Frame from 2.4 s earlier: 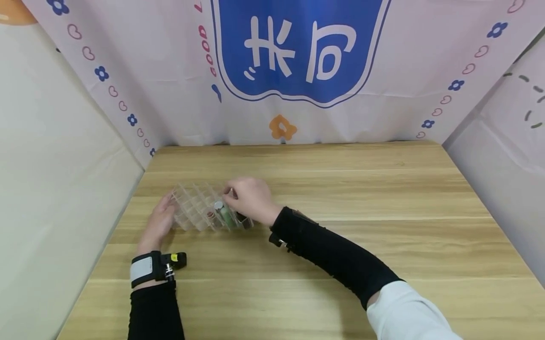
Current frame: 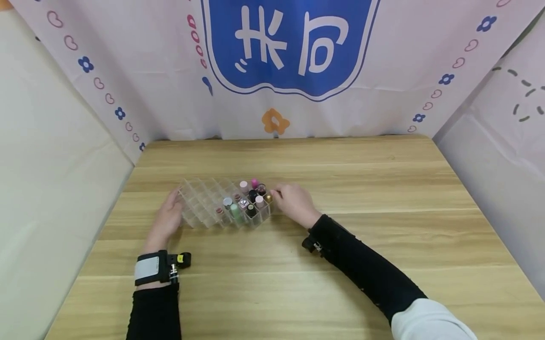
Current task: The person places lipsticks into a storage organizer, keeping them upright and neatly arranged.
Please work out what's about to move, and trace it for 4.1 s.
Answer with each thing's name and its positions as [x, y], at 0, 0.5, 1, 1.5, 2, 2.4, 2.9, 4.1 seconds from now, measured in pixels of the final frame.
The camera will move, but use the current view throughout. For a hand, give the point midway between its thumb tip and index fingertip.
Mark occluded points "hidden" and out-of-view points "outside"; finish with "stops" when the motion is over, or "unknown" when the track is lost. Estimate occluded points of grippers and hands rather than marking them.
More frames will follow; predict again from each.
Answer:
clear plastic grid organizer with lipsticks: [225, 203] [235, 204] [249, 204] [257, 205] [269, 205] [278, 204] [289, 204] hidden
left hand: [174, 189] [184, 191] [197, 191] [205, 193] [216, 193] [225, 193] [236, 192] unknown
right hand: [264, 193] [274, 194] [288, 198] [296, 198] [307, 198] [318, 198] [328, 198] unknown

